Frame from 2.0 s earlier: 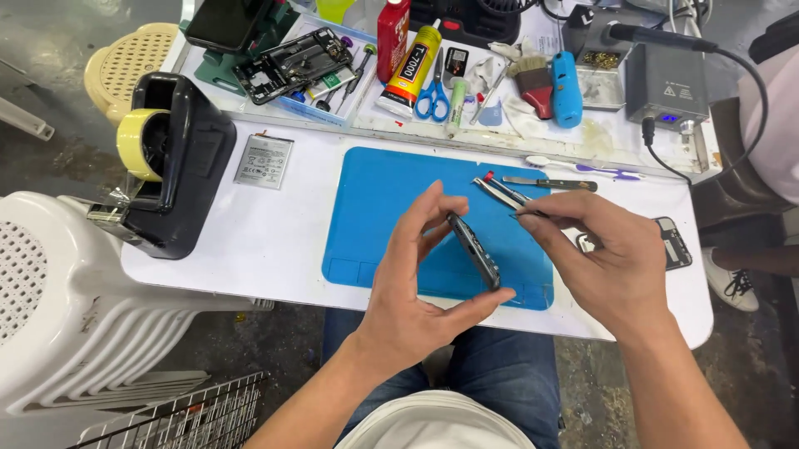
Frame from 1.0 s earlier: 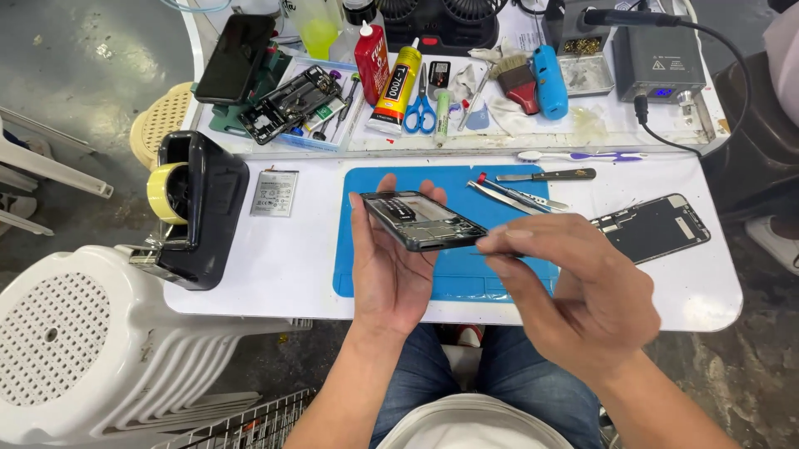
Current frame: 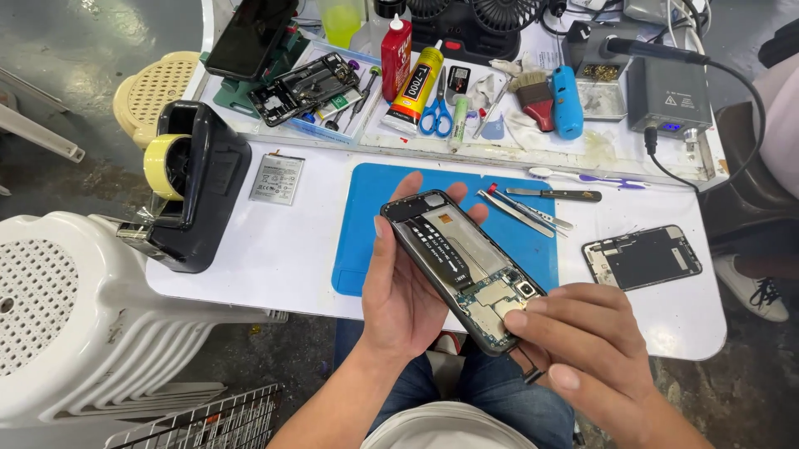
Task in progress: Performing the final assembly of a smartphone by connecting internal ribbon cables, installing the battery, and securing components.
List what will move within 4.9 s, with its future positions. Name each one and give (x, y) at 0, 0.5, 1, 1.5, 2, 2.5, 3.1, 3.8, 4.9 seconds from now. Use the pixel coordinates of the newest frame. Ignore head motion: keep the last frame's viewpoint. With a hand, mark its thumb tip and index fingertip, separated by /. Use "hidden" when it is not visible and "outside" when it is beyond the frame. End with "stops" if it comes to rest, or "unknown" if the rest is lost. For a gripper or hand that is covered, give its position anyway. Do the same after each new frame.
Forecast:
opened black smartphone body: (464, 271) (499, 270) (465, 240) (452, 233) (474, 240) (458, 251) (459, 252) (452, 249) (467, 259)
small black SIM tray: (533, 372) (511, 272) hidden hidden hidden hidden hidden hidden hidden
left hand: (382, 223)/(421, 179) (474, 277)/(492, 250) (443, 254)/(461, 234) (433, 248)/(449, 227) (447, 267)/(458, 244) (493, 277)/(501, 272) (466, 280)/(470, 231) (416, 248)/(407, 191) (314, 201)/(290, 192)
right hand: (518, 362)/(554, 361) (507, 279)/(534, 256) (489, 244)/(467, 242) (476, 235)/(459, 236) (531, 236)/(568, 199) (591, 266)/(582, 255) (546, 282)/(539, 270) (498, 294)/(485, 277) (510, 299)/(507, 293)

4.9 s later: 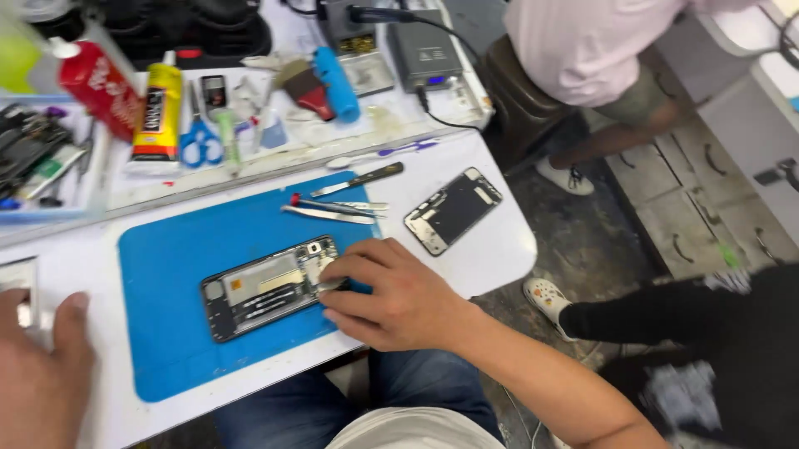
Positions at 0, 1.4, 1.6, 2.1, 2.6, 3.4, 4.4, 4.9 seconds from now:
opened black smartphone body: (272, 288) (266, 282) (266, 282) (266, 282) (266, 282) (266, 282) (260, 286) (165, 276)
silver phone battery: (10, 293) (299, 340) (298, 337) (293, 349) (305, 341) (324, 356) (147, 444) outside
left hand: (78, 296)/(33, 301) (304, 364)/(303, 348) (302, 363)/(300, 336) (271, 370)/(282, 353) (310, 392)/(269, 328) (283, 386)/(284, 372) (136, 436)/(150, 412) (143, 423)/(152, 386)
right hand: (326, 311)/(324, 304) (349, 308)/(339, 314) (351, 308)/(337, 309) (343, 341)/(326, 305) (347, 333)/(333, 302) (347, 366)/(347, 346) (270, 325)/(221, 260) (179, 267)/(172, 246)

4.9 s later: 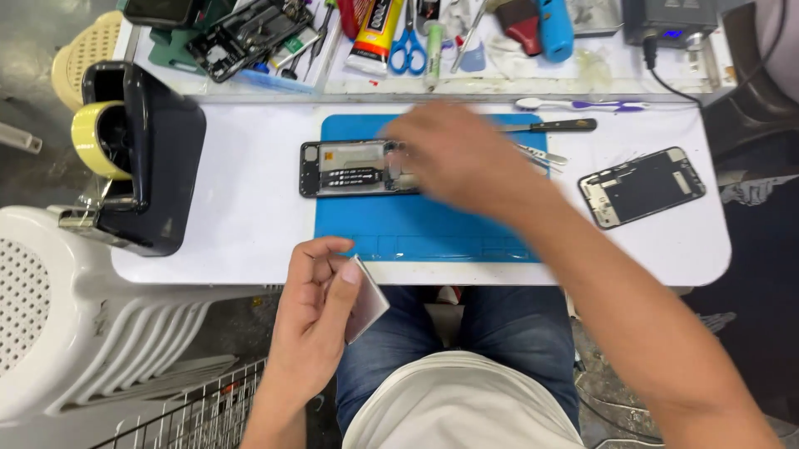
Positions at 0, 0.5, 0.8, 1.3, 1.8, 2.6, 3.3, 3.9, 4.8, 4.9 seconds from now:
silver phone battery: (360, 299) (471, 223) (479, 206) (475, 205) (478, 201) stops
black-handled pry knife: (549, 126) (621, 142) (617, 195) (572, 215) (574, 212) (536, 203) (540, 203) (545, 201) (534, 204) (535, 204)
left hand: (348, 271)/(353, 247) (490, 250)/(497, 200) (497, 236)/(492, 210) (501, 231)/(492, 180) (498, 231)/(469, 200) (499, 230)/(478, 190) (501, 227)/(479, 185) (504, 226)/(503, 179) (505, 226)/(480, 185) (504, 226)/(483, 182)
right hand: (390, 160)/(387, 141) (613, 143)/(617, 115) (609, 190)/(604, 185) (556, 197)/(549, 177) (559, 196)/(554, 175) (518, 184)/(520, 181) (522, 187)/(524, 179) (538, 189)/(538, 173) (522, 188)/(520, 178) (524, 190)/(523, 182)

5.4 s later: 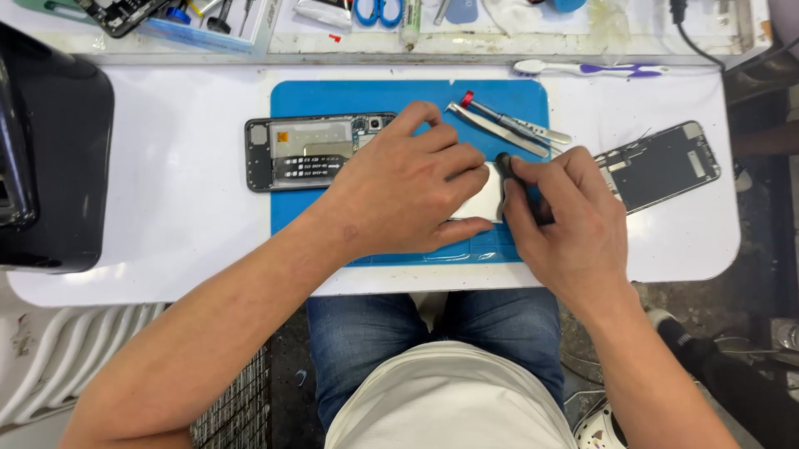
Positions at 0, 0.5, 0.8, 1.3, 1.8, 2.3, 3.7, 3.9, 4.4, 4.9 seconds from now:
silver phone battery: (468, 192) (471, 190) (481, 189) (490, 180) (511, 193) (504, 201) (485, 176) (481, 176) stops
black-handled pry knife: (528, 196) (550, 182) (554, 182) (576, 176) (578, 224) (582, 227) (552, 222) (541, 224) (535, 230) (541, 235)
left hand: (494, 229)/(470, 177) (495, 225)/(506, 165) (508, 225)/(511, 163) (511, 177)/(525, 169) (503, 179)/(513, 158) (499, 188)/(508, 159) (492, 199)/(509, 193) (482, 204)/(495, 156) (480, 203)/(495, 153) (512, 195)/(508, 196)
right hand: (517, 183)/(516, 171) (551, 172)/(553, 161) (552, 171)/(553, 153) (583, 170)/(597, 117) (531, 206)/(532, 200) (537, 209)/(533, 204) (544, 214)/(542, 190) (527, 212)/(523, 191) (523, 215)/(514, 191) (523, 221)/(524, 209)

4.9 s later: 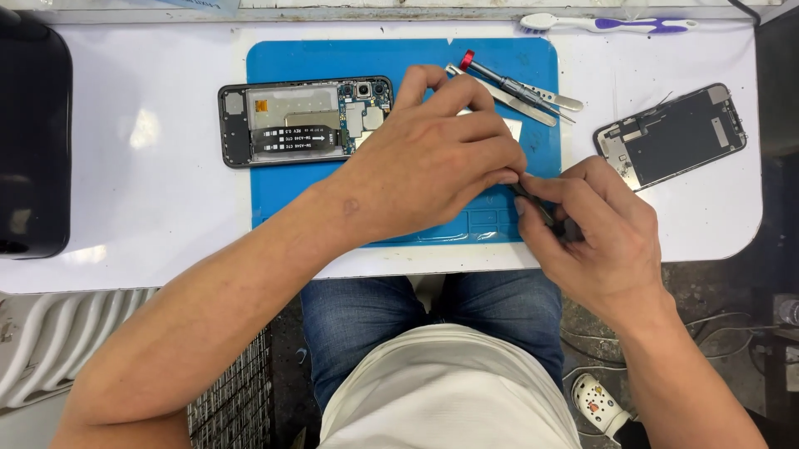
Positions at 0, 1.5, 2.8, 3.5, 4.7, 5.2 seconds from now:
black-handled pry knife: (549, 215) (562, 188) (583, 189) (561, 201) (552, 207) (549, 208)
left hand: (518, 170)/(513, 171) (489, 187)/(484, 153) (523, 152)/(518, 167) (502, 178)/(489, 141) (498, 174)/(484, 141) (494, 173)/(479, 140)
right hand: (529, 199)/(531, 185) (564, 180)/(566, 155) (572, 185)/(581, 164) (541, 186)/(540, 161) (531, 182)/(527, 182) (530, 183)/(526, 183)

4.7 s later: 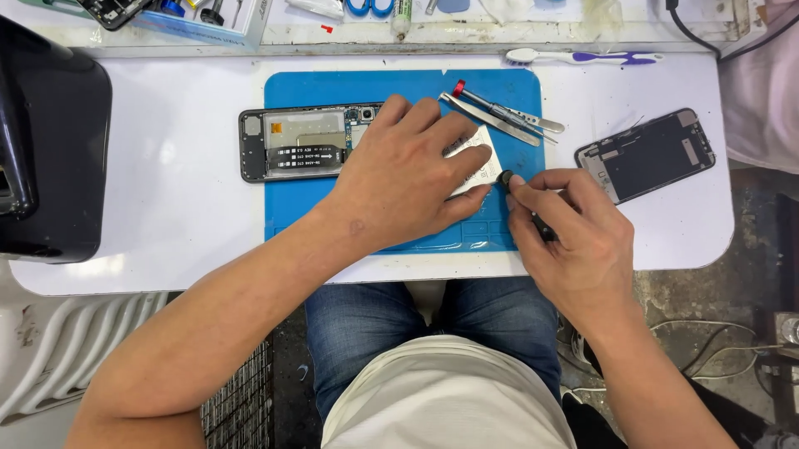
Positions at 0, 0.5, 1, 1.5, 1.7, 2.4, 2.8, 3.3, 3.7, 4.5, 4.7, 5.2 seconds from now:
opened black smartphone body: (317, 142) (317, 142) (317, 142) (317, 142) (317, 142) (317, 142) (317, 142) (317, 142) (317, 142) (316, 145) (361, 164) (378, 179)
silver phone battery: (467, 162) (464, 161) (467, 161) (474, 153) (476, 154) (459, 165) (433, 215) (436, 219) (443, 225) (473, 186) (480, 187) (476, 207)
black-handled pry knife: (536, 216) (533, 216) (536, 217) (611, 182) (572, 219) (563, 143) (526, 189) (535, 200) (555, 240) (520, 217) (525, 210) (557, 223)
left hand: (487, 186)/(474, 156) (484, 185)/(469, 155) (485, 187)/(475, 155) (487, 172)/(480, 161) (480, 177)/(489, 156) (471, 148)/(487, 131) (441, 211)/(451, 187) (440, 282)/(455, 236) (427, 241)/(449, 201) (317, 190)/(322, 103) (359, 209)/(367, 148) (355, 207)/(344, 186)
right hand: (516, 193)/(513, 193) (516, 194)/(512, 194) (519, 195)/(516, 197) (628, 181)/(615, 134) (519, 210)/(527, 167) (499, 143)/(506, 151) (477, 200)/(471, 198) (493, 206)/(490, 209) (464, 276)/(498, 171) (471, 225)/(510, 166) (477, 233)/(512, 176) (492, 242)/(513, 184)

